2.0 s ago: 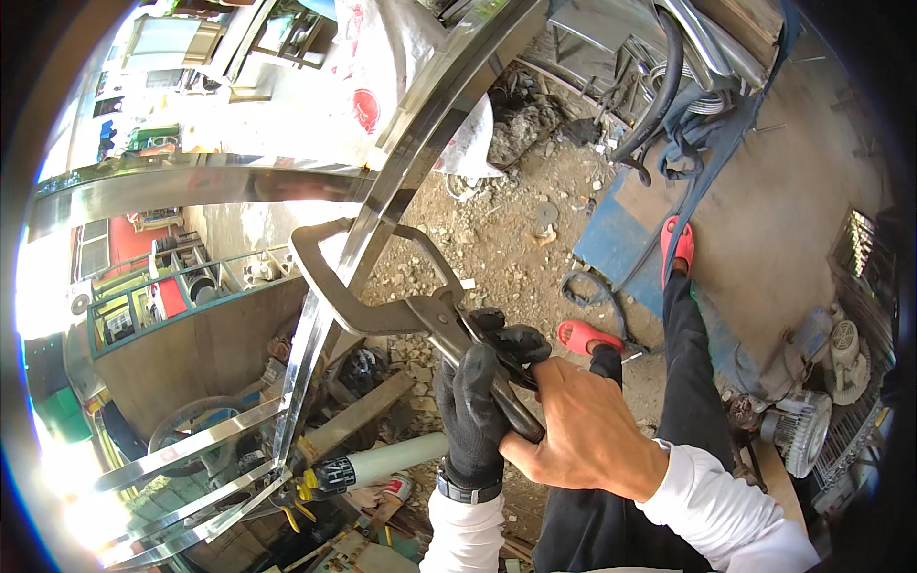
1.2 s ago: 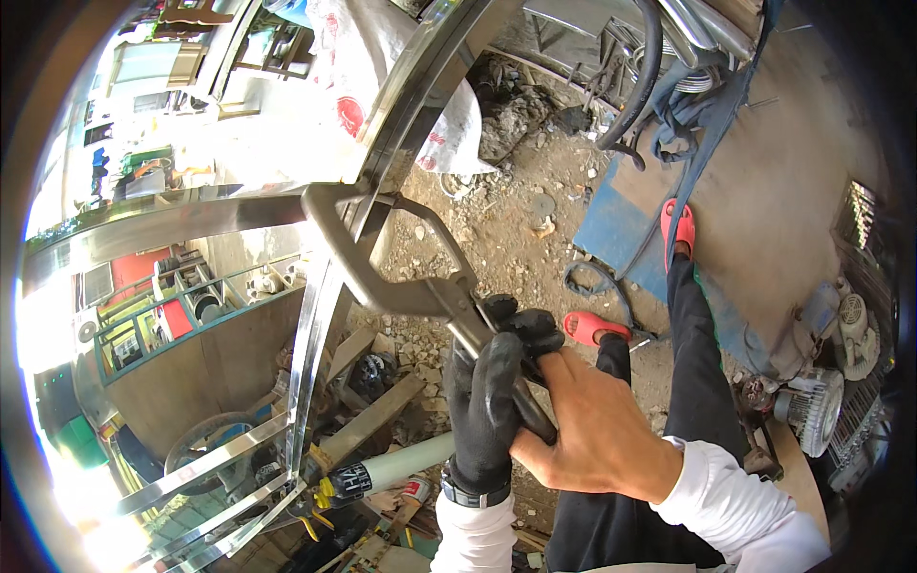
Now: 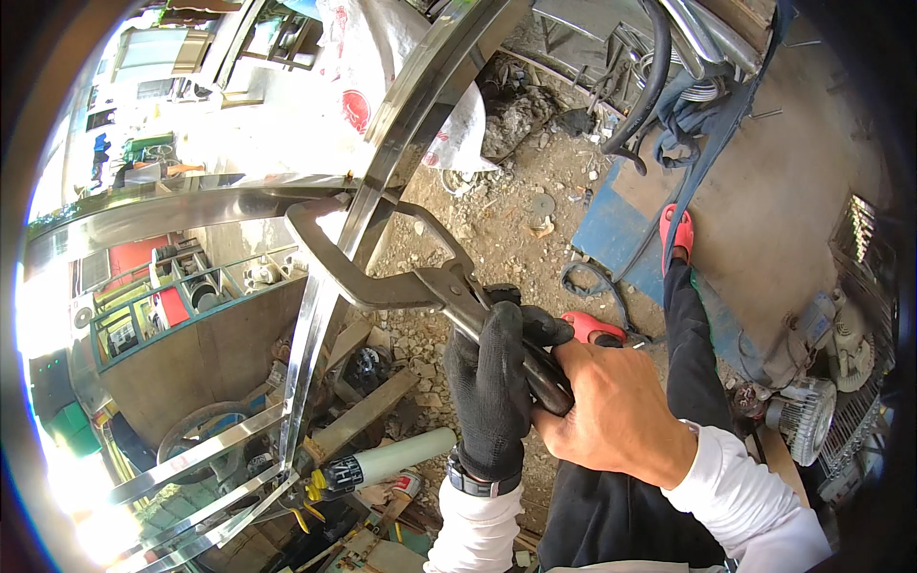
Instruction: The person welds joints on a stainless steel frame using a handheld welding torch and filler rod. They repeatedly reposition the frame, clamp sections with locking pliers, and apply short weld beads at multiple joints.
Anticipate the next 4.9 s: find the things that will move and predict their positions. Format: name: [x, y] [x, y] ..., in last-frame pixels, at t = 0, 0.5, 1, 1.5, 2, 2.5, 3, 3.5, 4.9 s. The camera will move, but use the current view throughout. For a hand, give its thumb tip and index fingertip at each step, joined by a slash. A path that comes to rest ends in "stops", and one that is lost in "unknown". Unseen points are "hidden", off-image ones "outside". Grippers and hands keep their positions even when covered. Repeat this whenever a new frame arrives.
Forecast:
locking C-clamp pliers: [444, 289] [467, 277] [507, 260] [488, 267] [470, 277] [493, 267] [488, 269] [486, 273] [467, 281]
left hand: [499, 313]/[528, 309] [456, 346]/[504, 301] [457, 376]/[487, 346] [588, 401]/[591, 349] [544, 373]/[538, 320] [568, 320]/[532, 272] [558, 320]/[523, 270] [546, 320]/[518, 281] [354, 244]/[349, 219]
right hand: [541, 409]/[566, 375] [607, 359]/[600, 342] [619, 369]/[615, 337] [529, 392]/[563, 361] [535, 394]/[553, 384] [604, 433]/[631, 428] [569, 424]/[586, 319] [559, 410]/[565, 352] [557, 418]/[562, 377]

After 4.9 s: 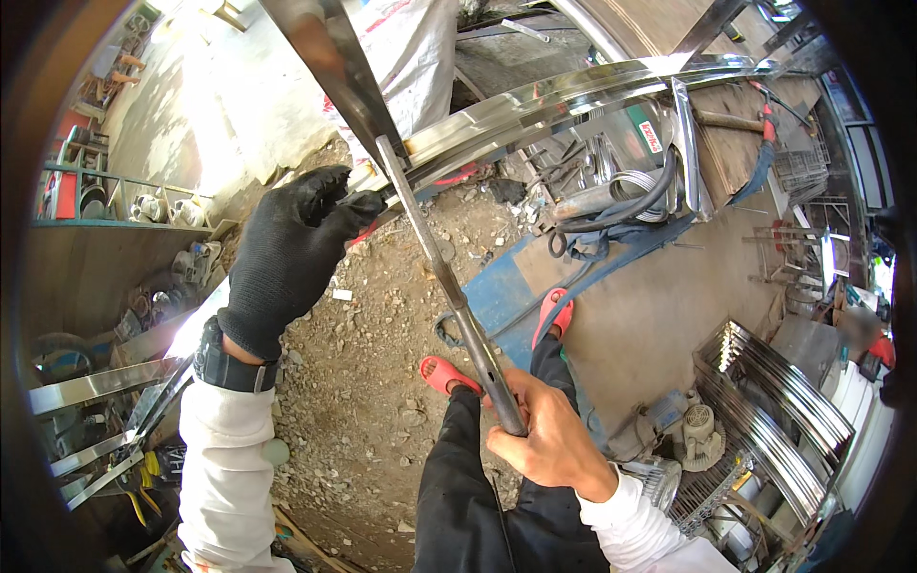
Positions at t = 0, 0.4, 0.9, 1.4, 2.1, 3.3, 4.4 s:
red and black TIG welding torch: [768, 120] [768, 120] [768, 120] [768, 120] [768, 120] [781, 167] [786, 267]
left hand: [357, 209]/[350, 182] [371, 204]/[356, 191] [353, 205]/[346, 187] [290, 178]/[304, 167] [305, 215]/[301, 210] [752, 114]/[748, 92] [734, 106]/[729, 98]
right hand: [494, 434]/[495, 400] [507, 425]/[508, 398] [521, 417]/[512, 384] [550, 407]/[545, 411] [621, 361]/[620, 360] [791, 165]/[786, 168] [784, 265]/[782, 267]

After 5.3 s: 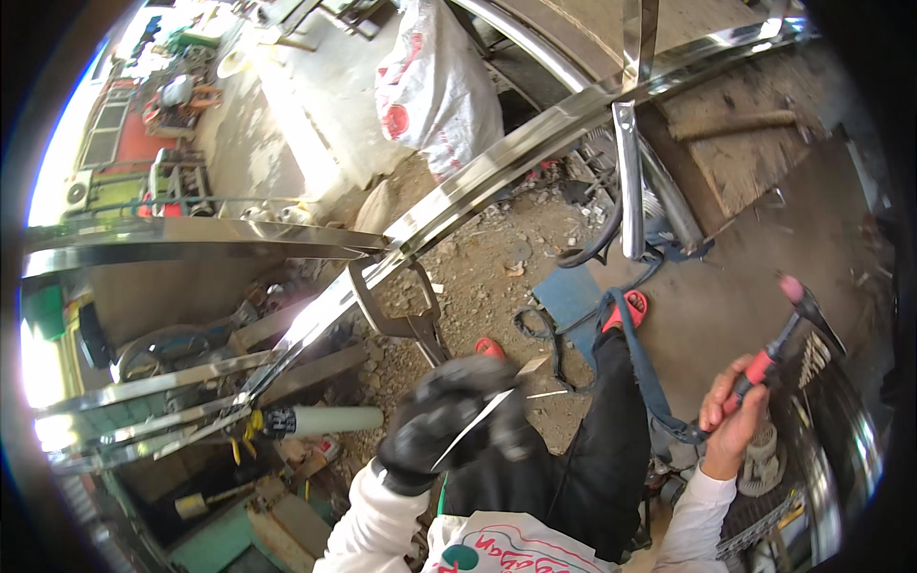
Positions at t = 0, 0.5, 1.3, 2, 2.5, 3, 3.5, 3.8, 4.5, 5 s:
red and black TIG welding torch: [768, 358] [569, 388] [560, 385] [558, 383] [523, 368] [555, 365] [509, 309] [487, 300] [448, 303] [432, 305]
thin metal filler rod: [476, 423] [322, 340] [341, 304] [380, 291] [373, 286] [326, 302] [341, 299] [350, 304] [362, 296] [363, 303]
left hand: [476, 413]/[502, 371] [292, 346]/[326, 319] [355, 290]/[355, 281] [379, 306]/[366, 296] [372, 303]/[361, 289] [342, 306]/[340, 287] [348, 292]/[349, 282] [354, 296]/[353, 286] stops
right hand: [765, 393]/[737, 358] [552, 410]/[554, 391] [552, 410]/[552, 393] [585, 402]/[589, 386] [540, 391]/[551, 381] [573, 388]/[576, 370] [514, 339]/[539, 304] [497, 328]/[550, 282] [463, 328]/[500, 278] [461, 333]/[482, 292]

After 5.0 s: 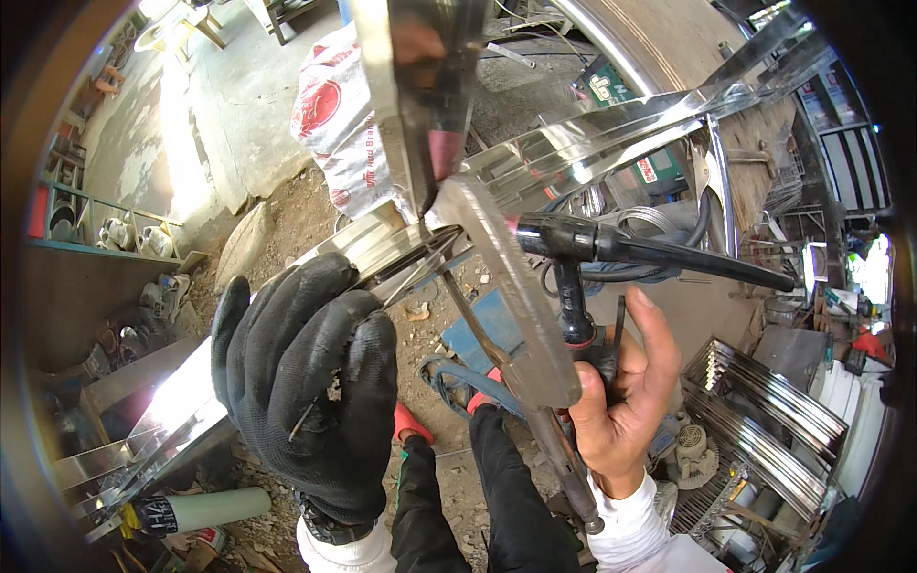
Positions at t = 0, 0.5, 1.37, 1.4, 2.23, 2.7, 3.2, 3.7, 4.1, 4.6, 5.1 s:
red and black TIG welding torch: [576, 318] [575, 321] [581, 334] [580, 330] [581, 345] [608, 330] [764, 487] [763, 405] [578, 333] [574, 305] [579, 299]
thin metal filler rod: [365, 329] [376, 314] [377, 329] [371, 327] [312, 416] [359, 340] [338, 335] [351, 332] stops
left hand: [358, 318]/[354, 297] [358, 318]/[350, 296] [353, 328]/[353, 306] [354, 326]/[356, 303] [346, 340]/[345, 307] [348, 338]/[343, 312] [347, 340]/[332, 311] [362, 337]/[351, 310] [354, 339]/[346, 314] [332, 335]/[331, 311] [335, 343]/[329, 316]
right hand: [569, 373]/[628, 296] [559, 379]/[625, 309] [560, 389]/[624, 319] [559, 388]/[626, 318] [557, 392]/[623, 324] [597, 375]/[662, 308] [777, 508]/[796, 449] [768, 443]/[805, 380] [572, 388]/[631, 297] [555, 396]/[618, 307] [550, 399]/[608, 311]

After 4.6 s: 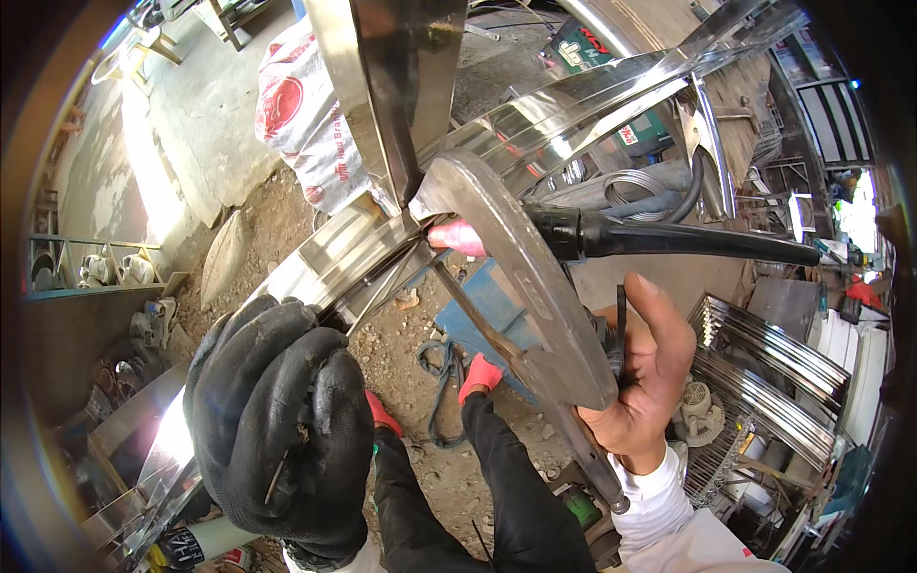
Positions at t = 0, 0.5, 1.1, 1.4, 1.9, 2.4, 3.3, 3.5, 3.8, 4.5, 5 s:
red and black TIG welding torch: [580, 286] [584, 279] [584, 289] [582, 288] [594, 295] [604, 306] [614, 237] [606, 242] [602, 247] [669, 249] [668, 249]
thin metal filler rod: [338, 347] [340, 345] [348, 340] [344, 343] [287, 475] [325, 358] [265, 342] [264, 337] [345, 359] [184, 363] [192, 374]
left hand: [324, 355]/[318, 329] [329, 364]/[317, 335] [325, 355]/[318, 328] [326, 361]/[319, 330] [300, 363]/[290, 330] [316, 376]/[308, 334] [248, 344]/[248, 313] [236, 360]/[245, 320] [365, 332]/[344, 309] [198, 345]/[208, 331] [197, 354]/[212, 341]
right hand: [569, 386]/[627, 285] [563, 387]/[616, 290] [565, 372]/[629, 285] [564, 374]/[619, 282] [560, 369]/[611, 286] [607, 358]/[666, 258] [636, 299]/[643, 197] [631, 304]/[632, 201] [627, 305]/[624, 203] [687, 278]/[637, 253] [687, 268]/[636, 245]

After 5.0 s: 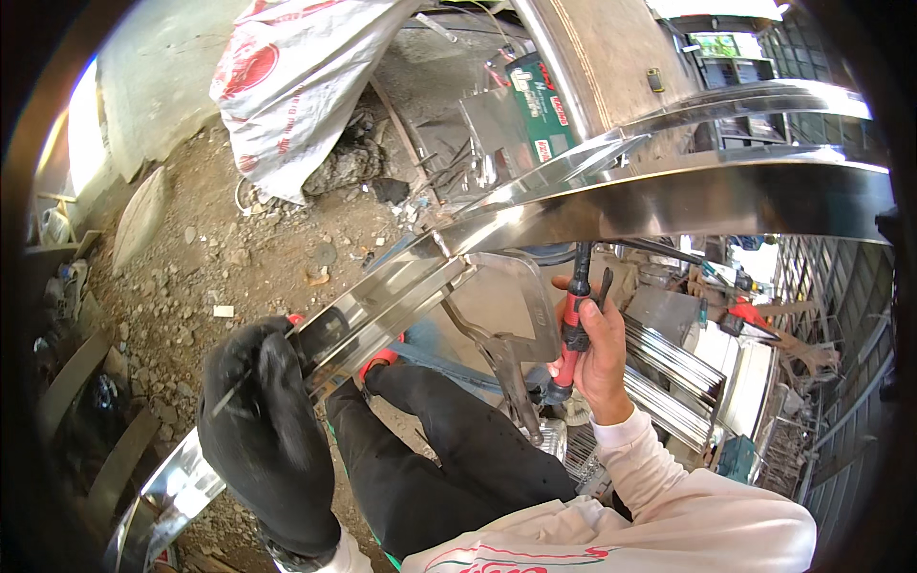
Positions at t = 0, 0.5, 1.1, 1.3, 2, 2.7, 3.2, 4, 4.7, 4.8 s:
red and black TIG welding torch: [579, 286] [578, 294] [561, 270] [553, 270] [537, 267] [550, 277] [551, 283] [560, 286] stops
thin metal filler rod: [258, 365] [276, 385] [377, 345] [375, 324] [372, 311] [379, 304] [401, 293] [391, 310] [390, 290] [389, 291]
left hand: [270, 347]/[273, 333] [281, 358]/[277, 338] [404, 321]/[399, 307] [391, 315]/[387, 298] [380, 319]/[358, 291] [389, 304]/[368, 291] [405, 285]/[391, 279] [406, 297]/[383, 282] [402, 285]/[384, 270] [402, 285]/[382, 270]
right hand: [590, 300]/[558, 279] [586, 308]/[555, 290] [577, 299]/[571, 242] [562, 301]/[564, 237] [551, 299]/[538, 256] [555, 313]/[575, 247] [557, 323]/[574, 249] [565, 327]/[574, 254] [564, 321]/[573, 244] [564, 321]/[573, 245]

